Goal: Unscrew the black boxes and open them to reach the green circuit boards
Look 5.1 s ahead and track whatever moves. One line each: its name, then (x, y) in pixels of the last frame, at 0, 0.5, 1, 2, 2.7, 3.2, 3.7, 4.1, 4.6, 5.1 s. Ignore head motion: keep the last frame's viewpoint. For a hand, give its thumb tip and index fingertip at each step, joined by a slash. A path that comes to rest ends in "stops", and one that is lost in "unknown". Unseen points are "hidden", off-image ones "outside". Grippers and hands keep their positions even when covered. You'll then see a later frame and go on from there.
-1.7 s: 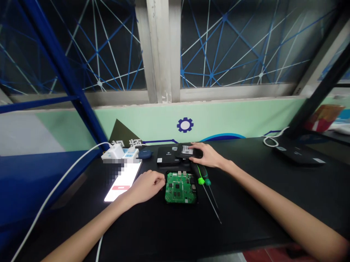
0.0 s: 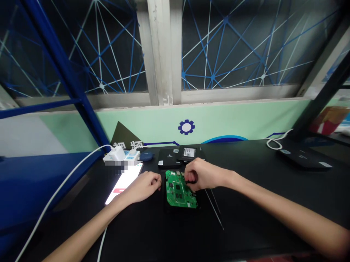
black box cover with white label: (189, 154) (189, 154) (189, 154) (189, 154) (189, 154) (189, 154) (189, 154) (189, 154) (187, 151) (190, 172)
green circuit board: (180, 190) (193, 172) (199, 158) (187, 177) (179, 193) stops
left hand: (160, 184)/(157, 191) (164, 187)/(161, 200) (165, 188)/(161, 202) (161, 190)/(161, 200) (163, 190)/(162, 200) (165, 189)/(162, 199) (165, 190)/(162, 200) stops
right hand: (193, 187)/(191, 185) (194, 171)/(194, 169) (199, 162)/(199, 159) (190, 177)/(192, 177) (193, 188)/(191, 188) (195, 188)/(193, 187) (193, 173)/(190, 171) (189, 163)/(188, 146) (188, 162)/(187, 145) (196, 190)/(189, 162)

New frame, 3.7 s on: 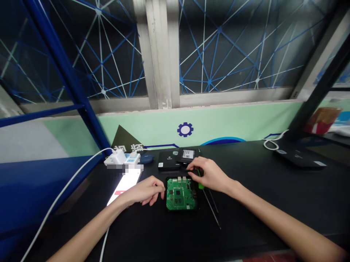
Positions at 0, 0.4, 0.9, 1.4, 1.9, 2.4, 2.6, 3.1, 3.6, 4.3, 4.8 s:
black box cover with white label: (188, 155) (188, 155) (186, 152) (189, 173) (182, 190) stops
left hand: (165, 190)/(162, 201) (164, 190)/(162, 200) (163, 191)/(162, 201) (162, 190)/(162, 201) (159, 195)/(163, 202) (160, 194)/(163, 201) (159, 194)/(162, 201) (158, 194)/(163, 198) (160, 191)/(163, 197) stops
right hand: (192, 174)/(189, 172) (188, 164)/(187, 148) (187, 164)/(186, 147) (194, 190)/(188, 163) (189, 214)/(180, 181) (188, 214)/(179, 182) (188, 216)/(177, 180) (183, 210)/(173, 183) (181, 206)/(174, 192) (182, 209)/(177, 189) (186, 204)/(180, 185)

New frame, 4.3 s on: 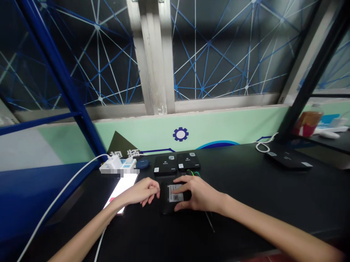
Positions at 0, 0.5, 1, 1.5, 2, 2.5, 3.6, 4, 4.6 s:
black box cover with white label: (176, 194) (176, 194) (175, 193) (175, 194) (175, 193) (175, 193) (174, 190) (174, 185) (175, 185)
black box case: (176, 199) (176, 199) (174, 198) (174, 198) (174, 197) (175, 198) (175, 196) (173, 190) (175, 190)
left hand: (158, 193)/(158, 200) (156, 194)/(157, 200) (156, 192)/(152, 200) (157, 192)/(153, 199) (156, 192)/(153, 199) (157, 192)/(153, 199) (156, 193)/(152, 197) stops
right hand: (177, 214)/(172, 194) (181, 209)/(175, 190) (182, 205)/(174, 192) (173, 211)/(164, 196) (177, 210)/(168, 194) (185, 210)/(177, 189) (187, 207)/(177, 174) (184, 192)/(177, 169) (186, 192)/(178, 168)

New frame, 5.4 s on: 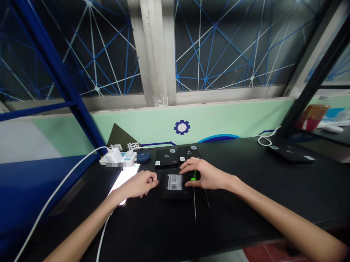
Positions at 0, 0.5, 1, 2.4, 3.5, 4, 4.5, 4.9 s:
black box case: (174, 187) (174, 188) (173, 188) (174, 180) (175, 174) (173, 181) (174, 181) (171, 186)
left hand: (158, 183)/(153, 188) (158, 184)/(152, 189) (158, 184)/(153, 188) (154, 163)/(154, 166) (156, 162)/(154, 166) (156, 163)/(154, 166) (154, 161)/(152, 165) (153, 160)/(151, 164)
right hand: (186, 188)/(181, 177) (185, 193)/(190, 196) (185, 193)/(187, 192) (183, 193)/(176, 163) (187, 182)/(179, 172) (186, 199)/(175, 190) (184, 196)/(174, 183) (192, 189)/(176, 190)

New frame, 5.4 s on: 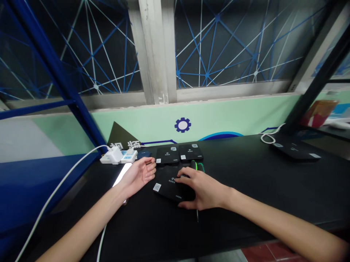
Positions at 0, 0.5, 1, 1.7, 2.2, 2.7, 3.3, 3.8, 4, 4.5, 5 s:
black box case: (173, 183) (174, 183) (175, 184) (183, 160) (189, 151) (189, 150) stops
black box with logo: (167, 155) (167, 155) (167, 155) (167, 155) (167, 155) (167, 155) (167, 156) (168, 162) (171, 171) (173, 180) (175, 182)
left hand: (153, 159)/(151, 163) (154, 160)/(152, 164) (154, 160)/(152, 164) (157, 162)/(154, 167) (157, 162)/(154, 168) (161, 164)/(160, 172) (158, 160)/(157, 167) (156, 159)/(156, 165) (155, 158)/(154, 164) (157, 161)/(157, 167) (159, 162)/(159, 169)
right hand: (182, 208)/(174, 182) (181, 207)/(174, 172) (179, 206)/(174, 173) (184, 173)/(187, 155) (190, 160)/(190, 146) (193, 157)/(189, 147) (181, 175)/(174, 161) (183, 182)/(175, 171) (185, 179)/(180, 181) (182, 181)/(176, 176) (182, 195)/(175, 168)

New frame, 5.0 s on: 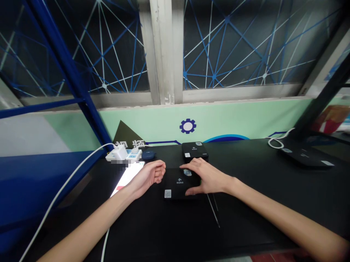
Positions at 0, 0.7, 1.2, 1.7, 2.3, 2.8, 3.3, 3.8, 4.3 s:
bright green and black screwdriver: (209, 198) (209, 198) (209, 198) (209, 198) (209, 198) (209, 198) (204, 186) (212, 166) (212, 152)
left hand: (165, 162)/(164, 169) (163, 161)/(163, 166) (163, 162)/(162, 166) (163, 161)/(162, 166) (164, 161)/(164, 167) (171, 172)/(171, 173) (181, 205)/(179, 171) (179, 206)/(182, 166) (180, 206)/(182, 166)
right hand: (187, 197)/(180, 168) (189, 200)/(180, 169) (188, 183)/(180, 160) (190, 192)/(179, 179) (188, 207)/(181, 189) (198, 169)/(210, 175) (199, 178)/(206, 180) (200, 157)/(209, 166) (207, 145)/(211, 147)

